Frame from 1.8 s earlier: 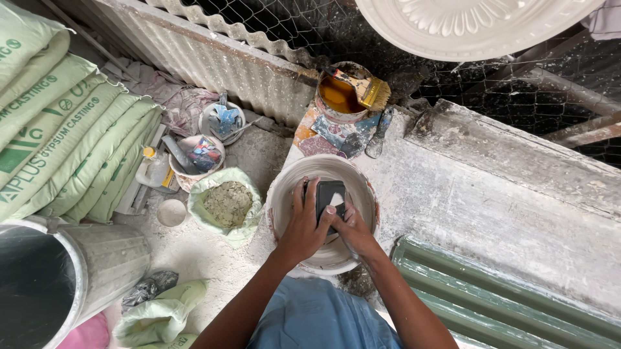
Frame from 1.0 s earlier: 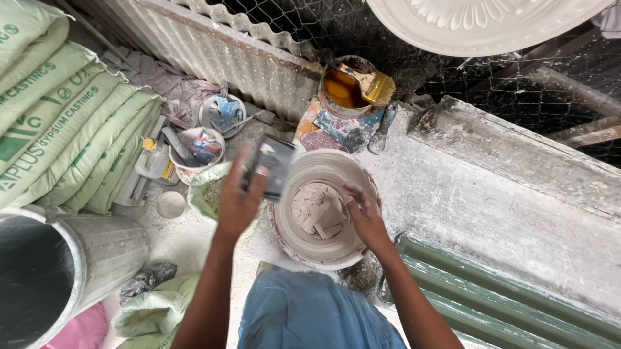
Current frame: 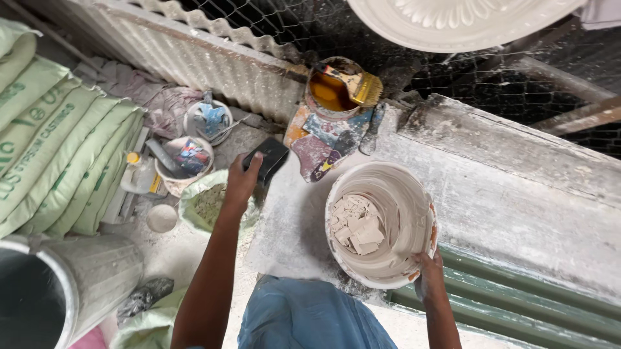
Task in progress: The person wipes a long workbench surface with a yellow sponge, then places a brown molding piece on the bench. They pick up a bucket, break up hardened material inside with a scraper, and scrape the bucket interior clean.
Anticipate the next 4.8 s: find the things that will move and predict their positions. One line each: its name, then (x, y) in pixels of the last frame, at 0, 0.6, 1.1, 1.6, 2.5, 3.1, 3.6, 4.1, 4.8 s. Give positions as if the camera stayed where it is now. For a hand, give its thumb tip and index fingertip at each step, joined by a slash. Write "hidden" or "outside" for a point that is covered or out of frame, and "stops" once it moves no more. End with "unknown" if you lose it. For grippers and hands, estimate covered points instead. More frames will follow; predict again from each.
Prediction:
small black plastic container: (267, 159) (336, 139) stops
plaster-coated orange bucket: (379, 225) (355, 238) (306, 198) (333, 242) (320, 236) (322, 238) (324, 244) (341, 246) (337, 242)
purple-handled metal scraper: (328, 162) (328, 162) (328, 162) (328, 162) (328, 162) (328, 162) (328, 162) (328, 162) (338, 150)
left hand: (260, 154)/(258, 156) (302, 142)/(304, 144) (274, 189)/(290, 192) (288, 219)/(309, 221) (305, 221)/(286, 198) (279, 216)/(278, 194) (316, 190)/(314, 171) (314, 177)/(322, 170) (318, 167)/(319, 148)
right hand: (414, 255)/(419, 239) (397, 264)/(401, 244) (365, 217)/(363, 205) (361, 247)/(354, 232) (353, 220)/(367, 206) (363, 216)/(376, 198) (365, 250)/(378, 238) (388, 239)/(389, 221) (388, 246)/(390, 231)

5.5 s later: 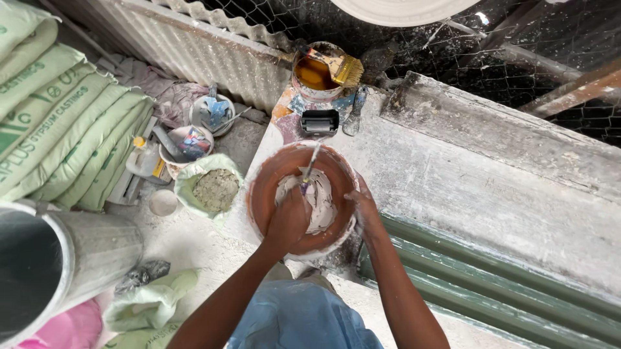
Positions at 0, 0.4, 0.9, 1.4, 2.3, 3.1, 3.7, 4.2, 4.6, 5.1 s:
plaster-coated orange bucket: (303, 200) (299, 210) (288, 214) (274, 214) (268, 187) (250, 201) (251, 204) (252, 206) (252, 199) (246, 197)
purple-handled metal scraper: (309, 173) (328, 202) (302, 183) (284, 167) (264, 210) (245, 199) (233, 192) (229, 208) (226, 224) (228, 204)
left hand: (315, 211)/(310, 198) (305, 214)/(301, 207) (288, 197)/(285, 182) (286, 191)/(276, 174) (263, 226)/(261, 223) (283, 216)/(275, 207) (244, 205)/(242, 202) (216, 193)/(210, 163) (222, 224)/(217, 224) (237, 226)/(236, 216)
right hand: (348, 196)/(353, 173) (346, 203)/(348, 176) (336, 205)/(336, 174) (314, 198)/(308, 166) (300, 160)/(287, 136) (247, 163)/(239, 148) (241, 162)/(238, 151) (234, 167)/(234, 152) (235, 150)/(237, 139) (232, 149)/(233, 138)

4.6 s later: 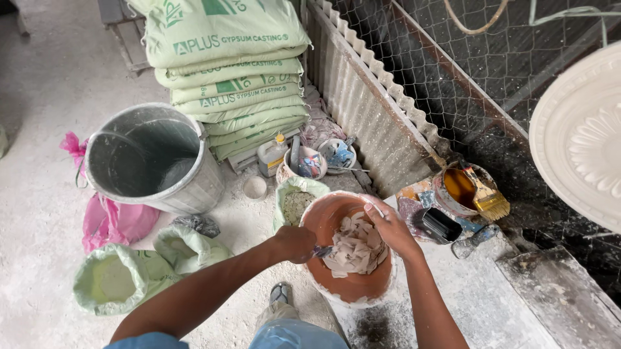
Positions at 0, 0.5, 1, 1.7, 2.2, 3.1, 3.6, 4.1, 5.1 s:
plaster-coated orange bucket: (347, 248) (345, 243) (345, 240) (346, 242) (345, 238) (342, 242) (347, 237) (349, 239) (380, 253)
purple-handled metal scraper: (322, 251) (339, 239) (331, 257) (328, 212) (352, 270) (310, 245) (296, 220) (306, 209) (312, 218)
left hand: (311, 247)/(306, 244) (323, 258)/(325, 251) (318, 279)/(315, 273) (291, 232)/(304, 215) (327, 288)/(326, 282) (290, 246)/(293, 239) (293, 235)/(287, 225) (311, 229)/(311, 228) (323, 240)/(317, 237)
right hand: (369, 205)/(369, 197) (367, 202)/(368, 195) (366, 198)/(373, 192) (362, 198)/(374, 194) (367, 194)/(377, 188) (355, 198)/(361, 193) (378, 199)/(385, 195) (383, 206)/(390, 202) (422, 262)/(440, 247)

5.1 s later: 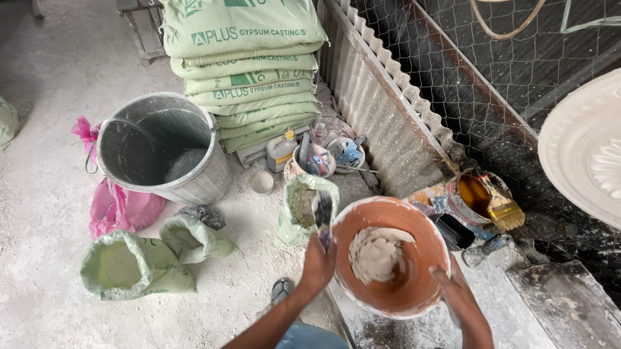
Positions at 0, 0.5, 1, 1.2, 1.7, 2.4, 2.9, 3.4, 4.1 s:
plaster-coated orange bucket: (390, 257) (373, 261) (372, 267) (372, 272) (369, 271) (359, 275) (344, 271) (343, 274) (355, 291)
purple-handled metal scraper: (323, 218) (343, 185) (373, 190) (370, 196) (371, 196) (377, 247) (399, 256) (385, 270) (387, 257)
left hand: (334, 241)/(327, 237) (338, 211)/(334, 200) (355, 210)/(354, 197) (355, 216)/(350, 209) (353, 215)/(346, 208) (377, 252)/(369, 238) (376, 261)/(371, 258) (364, 280)/(368, 266) (373, 262)/(373, 248)
right hand: (432, 269)/(450, 254) (420, 267)/(429, 257) (409, 280)/(419, 270) (411, 282)/(417, 270) (411, 280)/(419, 269) (402, 288)/(411, 272) (390, 281)/(398, 259) (389, 296)/(401, 270) (402, 321)/(417, 297)

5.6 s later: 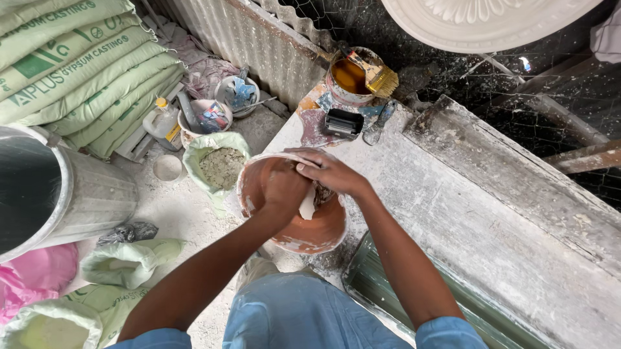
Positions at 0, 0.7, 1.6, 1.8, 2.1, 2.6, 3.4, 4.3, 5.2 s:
plaster-coated orange bucket: (292, 202) (282, 198) (280, 198) (285, 195) (288, 197) (289, 196) (289, 197) (326, 188) (209, 87)
left hand: (296, 194)/(295, 196) (277, 172)/(276, 167) (285, 211)/(283, 211) (287, 207)/(286, 203) (306, 200)/(303, 202) (300, 196)/(298, 197) (294, 194)/(292, 199) (252, 198)/(254, 178) (225, 111)/(221, 92)
right hand: (300, 168)/(297, 154) (277, 157)/(278, 145) (278, 157)/(282, 143) (287, 155)/(288, 141) (291, 158)/(290, 145) (298, 157)/(293, 145) (294, 157)/(293, 145) (361, 203)/(365, 203) (244, 131)/(222, 106)

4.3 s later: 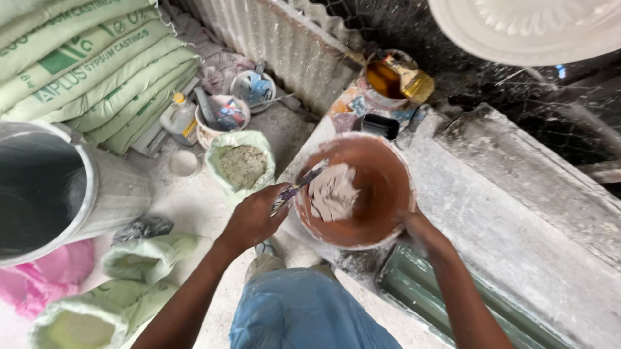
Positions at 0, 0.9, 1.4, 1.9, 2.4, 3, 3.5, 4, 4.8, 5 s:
plaster-coated orange bucket: (354, 191) (246, 90) (237, 103) (245, 143) (308, 135) (407, 231) (428, 260) (354, 224) (350, 232) (351, 231)
purple-handled metal scraper: (299, 184) hidden hidden hidden (262, 225) (324, 172) (382, 157) hidden hidden hidden
wide yellow paintbrush: (411, 80) (411, 80) (411, 80) (411, 80) (411, 80) (411, 80) (411, 80) (413, 91) (394, 75) (389, 67)
left hand: (293, 205)/(294, 184) (260, 114)/(257, 94) (259, 135)/(254, 117) (268, 165)/(259, 149) (268, 229)/(262, 223) (307, 189)/(306, 175) (381, 170)/(387, 155) (416, 77)/(399, 85) (396, 78)/(396, 70) (393, 73)/(397, 65)
right hand: (391, 208)/(392, 207) (279, 134)/(262, 110) (277, 145)/(263, 128) (290, 174)/(284, 159) (354, 171)/(367, 139) (437, 267)/(446, 252) (432, 303)/(433, 292) (385, 258)/(388, 251) (386, 262)/(388, 257) (385, 257)/(379, 256)

